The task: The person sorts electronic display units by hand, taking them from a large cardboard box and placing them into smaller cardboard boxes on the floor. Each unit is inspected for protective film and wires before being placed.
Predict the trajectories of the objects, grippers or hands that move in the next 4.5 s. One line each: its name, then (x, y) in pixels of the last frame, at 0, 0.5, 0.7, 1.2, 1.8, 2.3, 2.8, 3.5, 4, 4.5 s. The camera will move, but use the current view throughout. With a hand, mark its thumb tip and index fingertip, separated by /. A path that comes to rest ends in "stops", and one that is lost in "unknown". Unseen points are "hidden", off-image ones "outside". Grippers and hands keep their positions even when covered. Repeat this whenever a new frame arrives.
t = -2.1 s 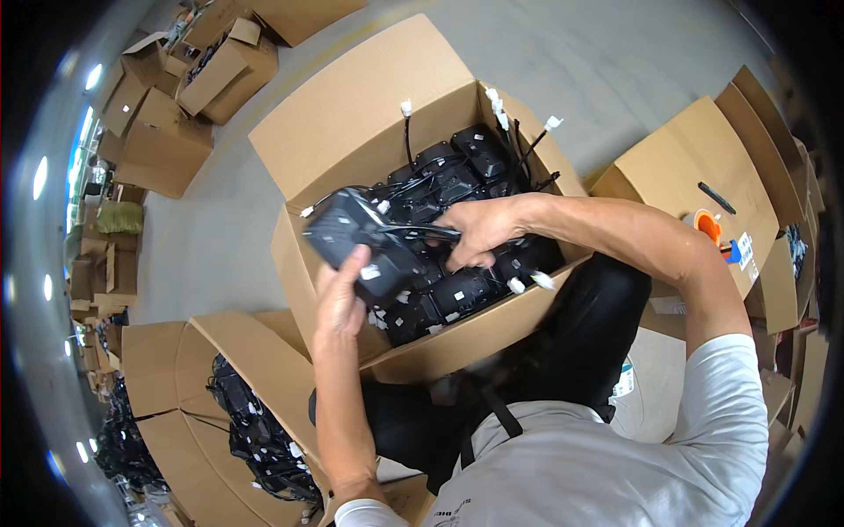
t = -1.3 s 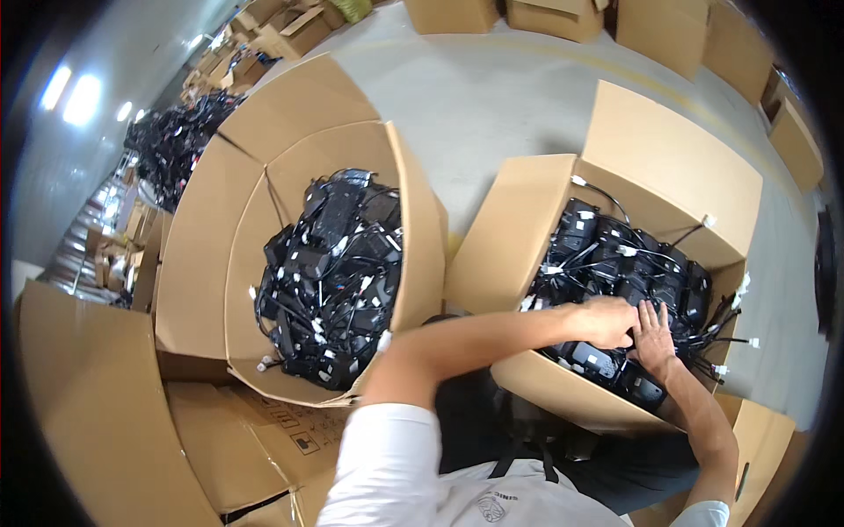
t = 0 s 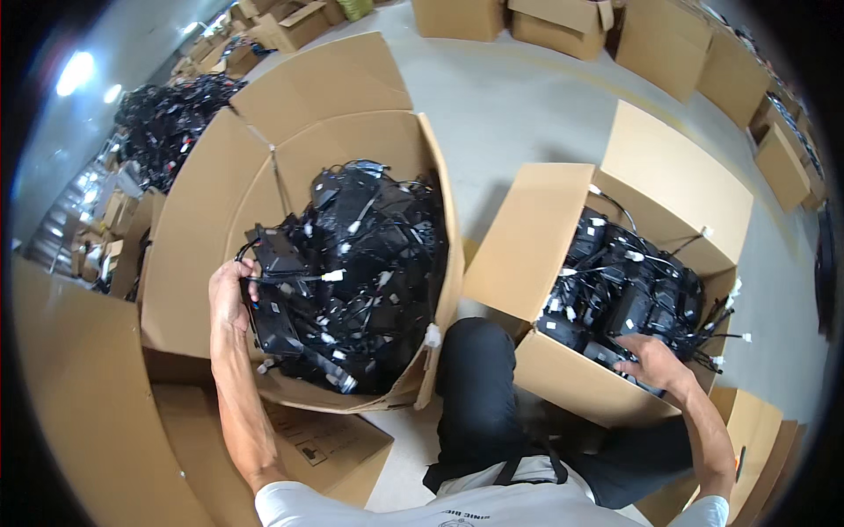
black display unit pair with cables: (274, 270) (361, 305) (420, 389) (612, 344) (626, 323) (620, 310) (663, 257) (594, 293) (595, 294) (591, 305)
left hand: (246, 267)/(250, 263) (295, 301)/(306, 300) (436, 333)/(430, 320) (458, 252)/(480, 286) (606, 318)/(596, 294) (632, 329)/(604, 289) (669, 227)/(667, 226) (597, 284)/(592, 276) (598, 298)/(586, 280) (597, 294)/(578, 279)
right hand: (620, 365)/(621, 340) (411, 333)/(418, 237) (406, 347)/(396, 308) (667, 267)/(645, 298) (710, 290)/(671, 293) (673, 303)/(642, 300) (680, 323)/(657, 281) (632, 332)/(628, 328) (638, 334)/(634, 327) (604, 336)/(604, 298)

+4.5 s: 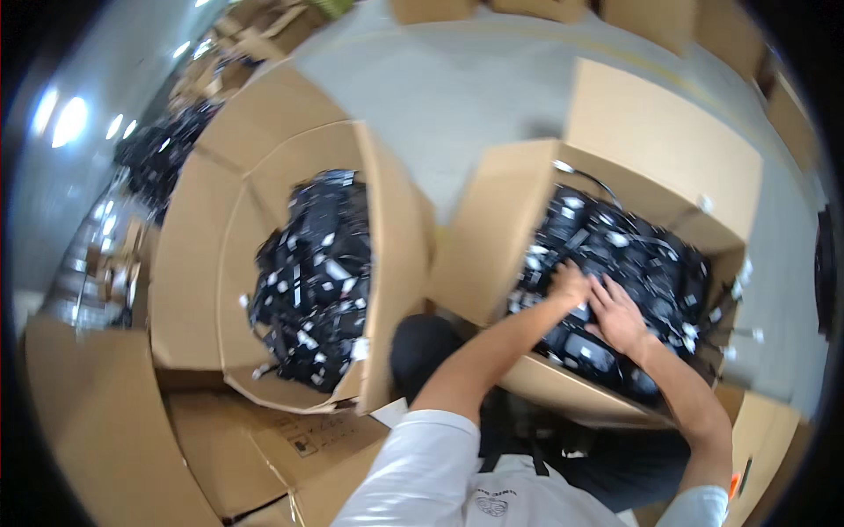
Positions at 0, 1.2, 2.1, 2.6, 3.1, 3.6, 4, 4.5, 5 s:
black display unit with cables: hidden (294, 251) (517, 309) (571, 291) (639, 340) (640, 317) (692, 293) (551, 226) (543, 256)
black display unit with cables: hidden hidden (341, 269) (533, 311) (601, 374) (622, 367) (676, 339) (567, 231) (552, 255)
left hand: (589, 279)/(569, 262) (285, 246)/(296, 249) (330, 293)/(331, 288) (503, 319)/(499, 314) (534, 406)/(567, 402) (573, 405)/(597, 396) (638, 337)/(630, 219) (569, 237)/(558, 226) (553, 271)/(535, 251)
right hand: (593, 329)/(591, 286) (531, 342)/(530, 285) (552, 312)/(552, 290) (583, 367)/(625, 321) (657, 355)/(631, 360) (662, 391)/(654, 364) (699, 365)/(711, 319) (605, 318)/(595, 291) (564, 326)/(562, 317)

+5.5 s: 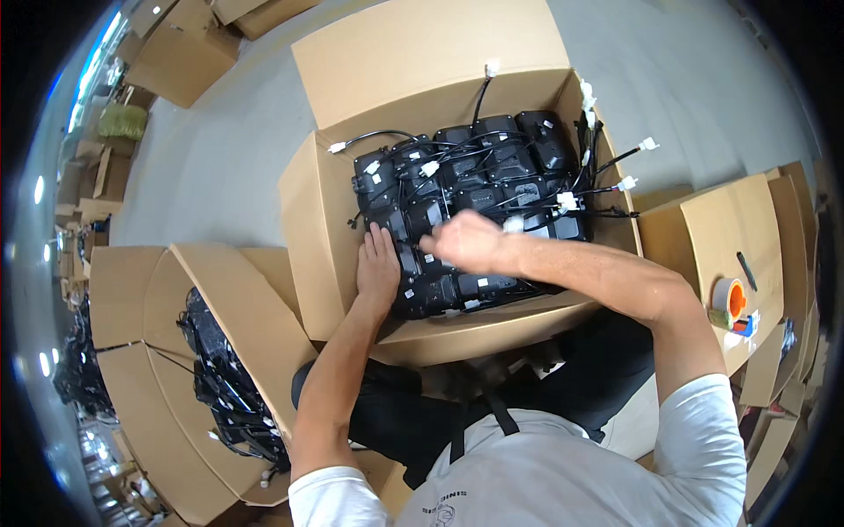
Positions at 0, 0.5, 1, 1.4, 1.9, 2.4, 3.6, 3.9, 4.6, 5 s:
black display unit with cables: (389, 240) (382, 258) stops
black display unit with cables: hidden hidden hidden hidden hidden hidden (320, 361) (286, 309) (470, 413) (509, 386)
black display unit with cables: hidden hidden hidden hidden hidden hidden hidden (209, 369) (466, 471) (505, 432)
left hand: (387, 260)/(380, 231) (371, 259)/(361, 241) (263, 360)/(241, 331) (266, 368)/(255, 347) (235, 377)/(228, 372) (198, 390)/(199, 385) (252, 344)/(254, 347) (203, 393)/(208, 393) (416, 451)/(390, 423) (469, 403)/(464, 387)
right hand: (447, 251)/(437, 239) (447, 282)/(429, 258) (508, 280)/(499, 255) (505, 303)/(493, 280) (531, 308)/(523, 290) (300, 418)/(284, 400) (341, 369)/(340, 314) (325, 326)/(313, 279) (506, 457)/(522, 384) (569, 406)/(569, 357)

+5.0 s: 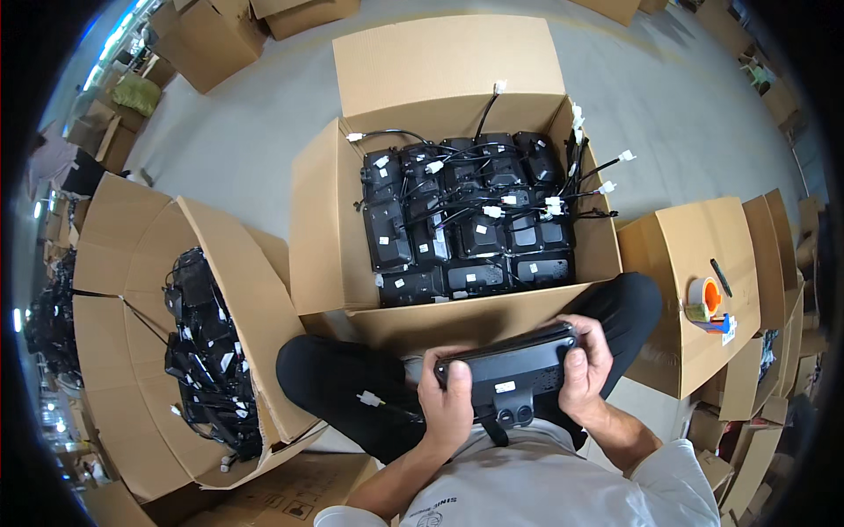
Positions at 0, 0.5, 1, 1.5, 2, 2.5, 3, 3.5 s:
black display unit with cables: (505, 345) (541, 370) (578, 286) hidden hidden hidden hidden hidden
black display unit with cables: (508, 372) (512, 343) (496, 261) (413, 279) (394, 282) stops
black display unit with cables: hidden hidden hidden hidden hidden (193, 403) (160, 385) (200, 266)
left hand: (463, 363)/(457, 352) (525, 426)/(505, 405) (349, 416)/(307, 392) (219, 420)/(212, 416) (279, 388)/(265, 376) (174, 403)/(172, 399) (126, 393)/(138, 387) (219, 371)/(215, 366)
right hand: (567, 356)/(562, 320) (575, 286)/(524, 308) (571, 200)/(574, 203) (442, 275)/(449, 248) (467, 272)/(468, 258) (238, 363)/(238, 316) (182, 408)/(182, 392) (184, 257)/(202, 232)

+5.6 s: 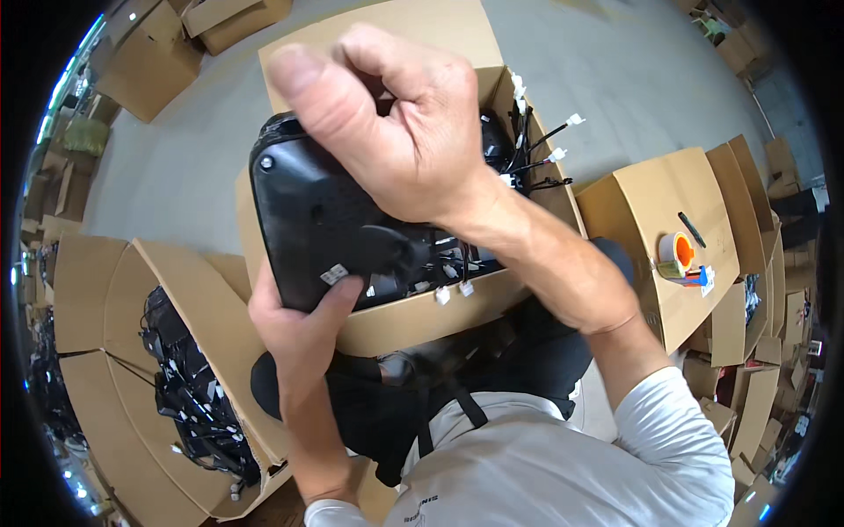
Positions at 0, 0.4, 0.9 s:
black display unit with cables: (336, 217) (413, 211) (474, 245)
left hand: (309, 267)/(286, 227) (365, 278)/(347, 220) (195, 443)/(180, 435)
right hand: (291, 84)/(352, 108) (451, 173)/(448, 180) (482, 256)/(485, 239)

